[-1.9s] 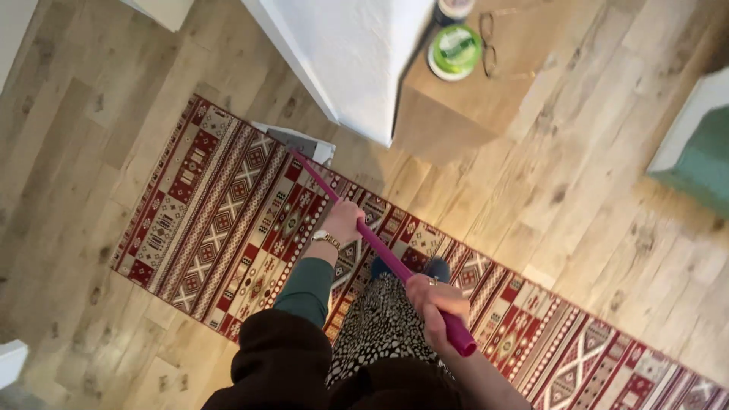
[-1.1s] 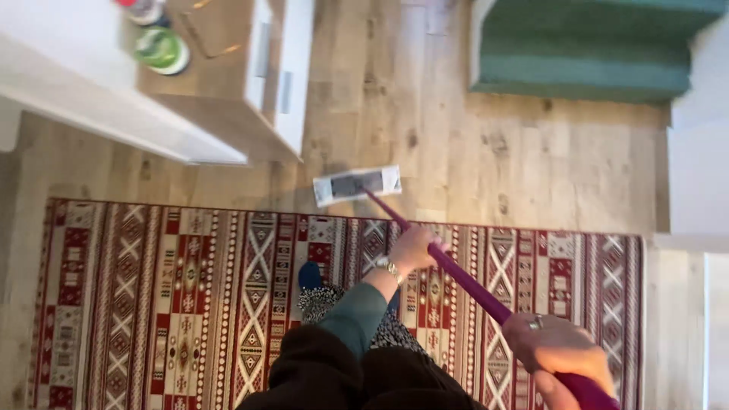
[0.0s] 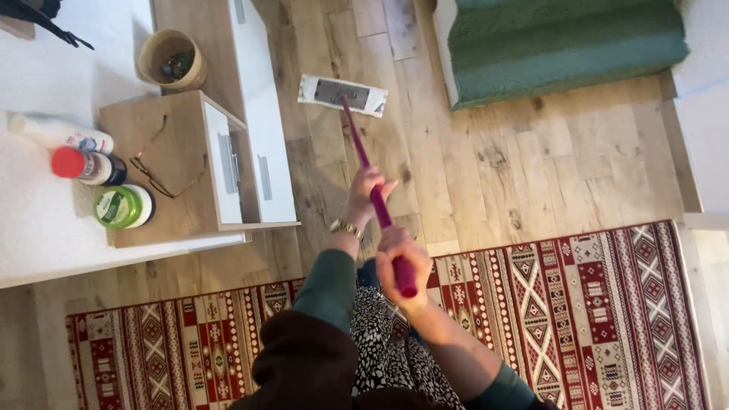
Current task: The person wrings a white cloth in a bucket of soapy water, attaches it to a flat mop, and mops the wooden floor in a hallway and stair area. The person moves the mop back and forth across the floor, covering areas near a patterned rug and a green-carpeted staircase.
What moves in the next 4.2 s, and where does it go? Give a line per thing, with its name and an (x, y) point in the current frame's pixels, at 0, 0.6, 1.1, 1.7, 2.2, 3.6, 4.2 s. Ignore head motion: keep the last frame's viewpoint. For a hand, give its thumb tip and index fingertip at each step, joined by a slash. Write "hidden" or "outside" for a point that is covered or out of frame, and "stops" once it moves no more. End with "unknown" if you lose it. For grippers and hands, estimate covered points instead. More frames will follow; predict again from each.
flat mop with magenta handle and white cloth: (362, 156) (422, 234) (535, 345) (463, 136) (485, 137) (634, 217) (716, 290)
left hand: (395, 182)/(381, 187) (439, 270)/(426, 277) (570, 379)/(546, 385) (475, 189)/(467, 187) (474, 193)/(466, 186) (576, 258)/(573, 258) (641, 316)/(634, 320)
right hand: (376, 255)/(382, 267) (481, 401)/(481, 407) outside (499, 243)/(494, 257) (551, 248)/(538, 264) (674, 359)/(649, 363) outside

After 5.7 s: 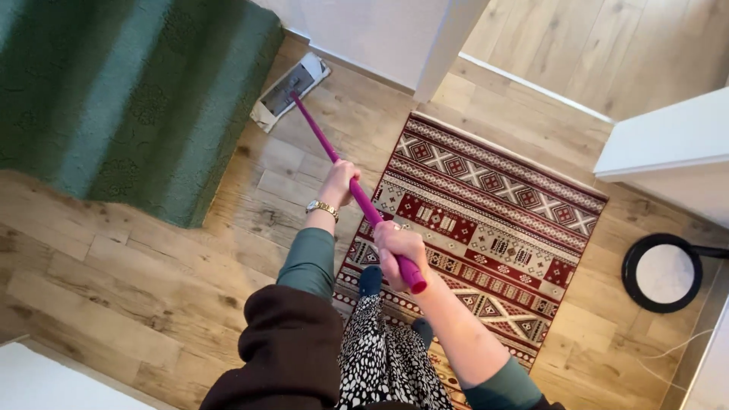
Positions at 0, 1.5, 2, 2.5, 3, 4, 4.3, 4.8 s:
flat mop with magenta handle and white cloth: (328, 147) (449, 111) (450, 93) (441, 103) (384, 93) (442, 217) (331, 337) (281, 405)
left hand: (355, 191)/(355, 188) (467, 131)/(464, 136) (472, 129)/(462, 135) (459, 148)/(455, 151) (392, 146)/(383, 143) (481, 188)/(482, 202) (377, 298)/(381, 307) (342, 338)/(344, 349)
right hand: (382, 257)/(385, 267) (610, 122)/(600, 150) (648, 100)/(637, 125) (610, 166)/(610, 185) (483, 165)/(490, 180) (683, 88)/(711, 111) (457, 278)/(477, 300) (390, 374)/(407, 393)

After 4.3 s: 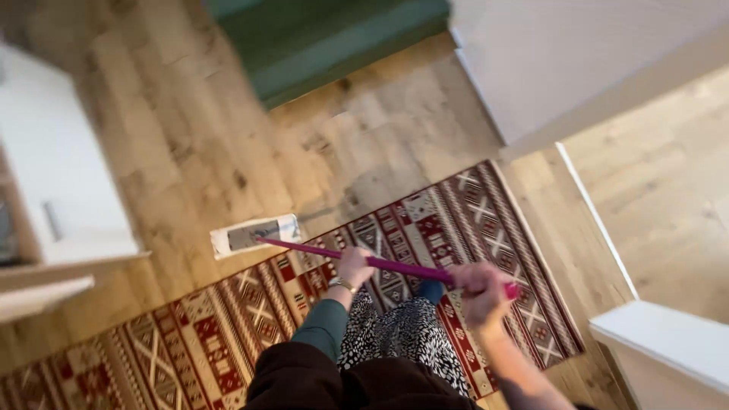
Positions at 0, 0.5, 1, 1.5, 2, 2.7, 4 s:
flat mop with magenta handle and white cloth: (330, 253) (261, 265) (376, 237) (208, 299) (72, 341) (31, 320) outside
left hand: (373, 263)/(370, 272) (326, 267)/(323, 275) (442, 239)/(439, 246) (288, 289)/(278, 291) (184, 307)/(176, 306) (130, 272)/(125, 277) outside
right hand: (479, 273)/(482, 297) (381, 294)/(381, 317) (626, 233)/(622, 258) (317, 298)/(325, 311) (111, 364)/(124, 364) (41, 282)/(53, 298) outside

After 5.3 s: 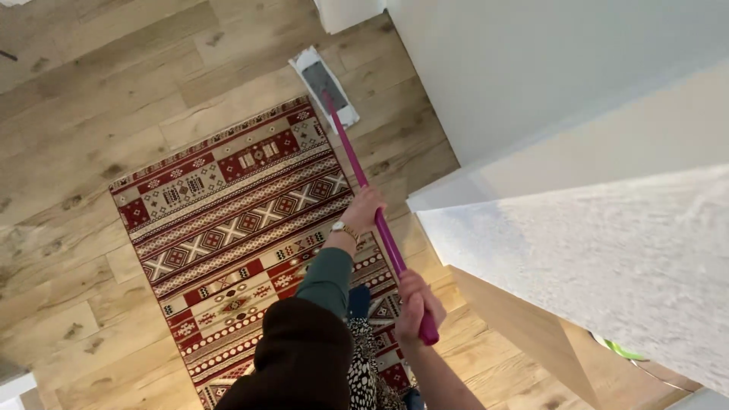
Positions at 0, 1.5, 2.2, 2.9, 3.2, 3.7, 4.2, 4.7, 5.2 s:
flat mop with magenta handle and white cloth: (358, 172) (295, 64) (258, 43) (235, 16) outside outside outside outside outside
left hand: (384, 217)/(380, 222) (337, 128)/(333, 116) (306, 114)/(301, 111) (306, 84)/(302, 87) (273, 37)/(264, 38) outside (234, 3)/(227, 3) (253, 24)/(249, 29) (171, 15)/(166, 16)
right hand: (419, 296)/(405, 309) (310, 134)/(314, 155) (289, 126)/(294, 135) (292, 68)/(297, 89) (224, 0)/(236, 26) outside outside outside outside

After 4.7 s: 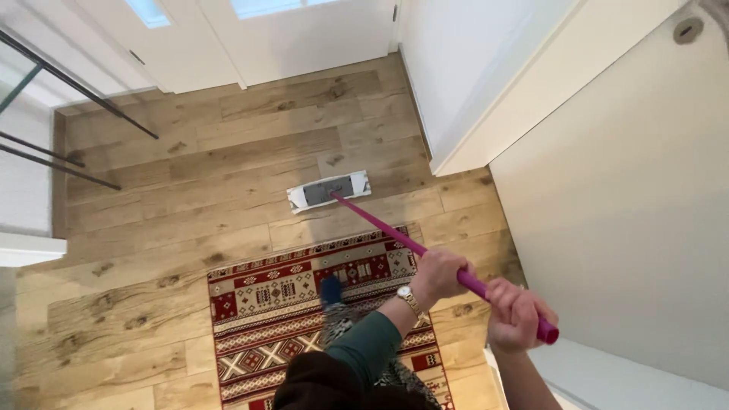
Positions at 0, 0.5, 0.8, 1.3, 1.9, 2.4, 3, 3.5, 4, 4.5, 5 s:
flat mop with magenta handle and white cloth: (404, 240) (321, 160) (283, 121) (295, 199) (282, 238) (207, 138) (186, 146) (196, 234) (150, 213) (58, 154) (52, 148)
left hand: (472, 275)/(467, 277) (364, 207)/(362, 208) (320, 166)/(319, 165) (344, 234)/(340, 237) (337, 269)/(327, 284) (260, 180)/(257, 182) (240, 186)/(235, 182) (276, 238)/(261, 256) (224, 241)/(212, 243) (133, 193)/(130, 184) (146, 186)/(132, 179)
right hand: (517, 299)/(515, 323) (364, 205)/(357, 225) (310, 156)/(304, 175) (342, 253)/(333, 274) (329, 307)/(324, 326) (221, 170)/(212, 187) (193, 197)/(188, 209) (257, 273)/(261, 296) (176, 260)/(172, 281) (71, 192)/(58, 207) (50, 179)/(37, 197)

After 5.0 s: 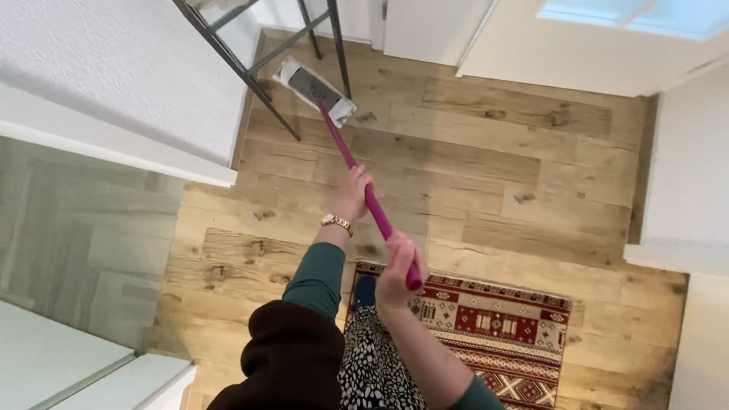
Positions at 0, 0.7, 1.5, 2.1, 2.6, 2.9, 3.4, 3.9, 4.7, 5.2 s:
flat mop with magenta handle and white cloth: (346, 155) (482, 324) (331, 239) (324, 303) outside (252, 361) (136, 293) (189, 339) (250, 376) (163, 364)
left hand: (380, 198)/(371, 186) (525, 328)/(520, 338) (372, 272)/(366, 271) (376, 300)/(371, 313) (356, 357)/(356, 380) (317, 339)/(323, 339) (205, 297)/(193, 294) (270, 318)/(260, 327) (319, 344)/(320, 358) (247, 331)/(242, 332)
right hand: (402, 245)/(385, 262) outside (430, 352)/(415, 367) outside outside outside (198, 354)/(203, 351) outside outside outside

